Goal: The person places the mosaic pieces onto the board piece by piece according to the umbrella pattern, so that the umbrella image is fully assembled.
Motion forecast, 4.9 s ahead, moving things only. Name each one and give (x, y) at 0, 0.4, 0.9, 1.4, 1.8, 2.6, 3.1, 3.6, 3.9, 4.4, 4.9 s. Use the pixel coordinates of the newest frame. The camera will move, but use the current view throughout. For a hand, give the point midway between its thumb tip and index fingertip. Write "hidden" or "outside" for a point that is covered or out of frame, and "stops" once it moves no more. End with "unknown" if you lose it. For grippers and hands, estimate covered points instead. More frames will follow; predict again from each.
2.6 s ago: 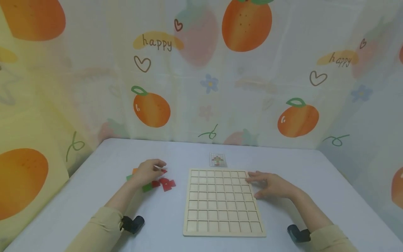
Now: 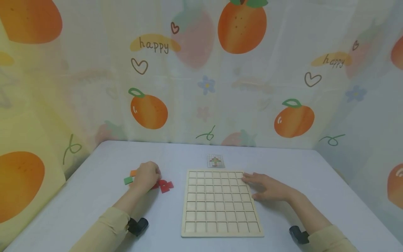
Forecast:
red triangle tile: hidden hidden (192, 173) (218, 178) (219, 182) stops
left hand: (156, 176) (157, 172) (189, 168) (214, 174) (215, 178) (214, 180) (199, 164) (159, 150) (150, 155) (148, 165) (146, 167)

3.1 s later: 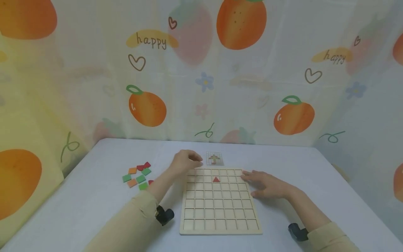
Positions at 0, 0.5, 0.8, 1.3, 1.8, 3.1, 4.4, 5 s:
red quarter-circle tile: (147, 165) (147, 165) (147, 165) hidden hidden (176, 164) (208, 185) (208, 187)
left hand: (198, 162) (157, 148) (148, 153) (146, 162) (145, 165) (173, 162) (205, 183) (206, 184)

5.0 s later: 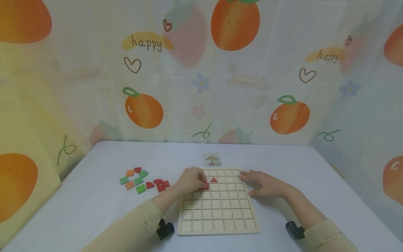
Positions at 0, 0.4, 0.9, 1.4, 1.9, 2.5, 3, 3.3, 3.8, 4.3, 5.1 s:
red quarter-circle tile: (138, 170) (138, 170) (138, 170) (138, 170) (138, 170) (138, 169) (139, 169) (139, 168) (142, 168) (147, 163) (180, 176)
left hand: (203, 184) (204, 185) (192, 174) (150, 157) (136, 165) (136, 169) (136, 170) (137, 169) (138, 169) (145, 163) (177, 171)

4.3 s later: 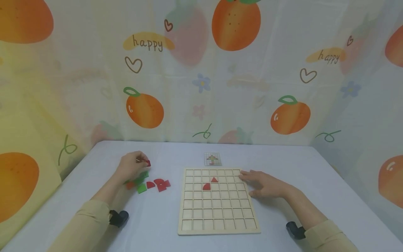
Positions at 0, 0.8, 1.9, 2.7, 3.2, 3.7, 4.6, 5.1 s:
red quarter-circle tile: (147, 163) (180, 176) (197, 194) stops
left hand: (145, 163) (178, 171) (199, 188) (198, 188) (176, 168) (150, 163) (143, 174) (143, 174)

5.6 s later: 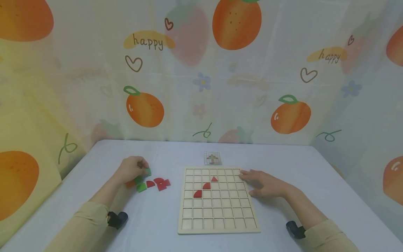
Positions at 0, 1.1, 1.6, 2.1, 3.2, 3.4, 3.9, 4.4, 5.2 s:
green square tile: (147, 172) (199, 174) (214, 181) (215, 184) stops
left hand: (146, 170) (196, 173) (211, 177) (213, 181) (208, 178) (197, 172) (151, 159) (120, 178) (120, 181)

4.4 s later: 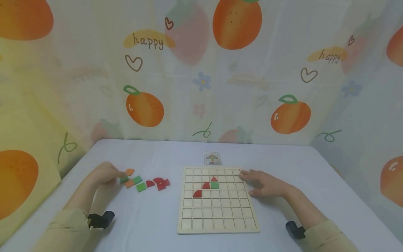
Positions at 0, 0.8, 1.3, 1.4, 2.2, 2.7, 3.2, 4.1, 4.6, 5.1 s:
green square tile: (124, 180) (124, 180) (124, 181) (124, 181) (137, 167) (178, 173) (201, 187) (207, 193) stops
left hand: (119, 177) (119, 180) (119, 179) (119, 179) (134, 165) (175, 172) (198, 184) (206, 191) (205, 189) (185, 174)

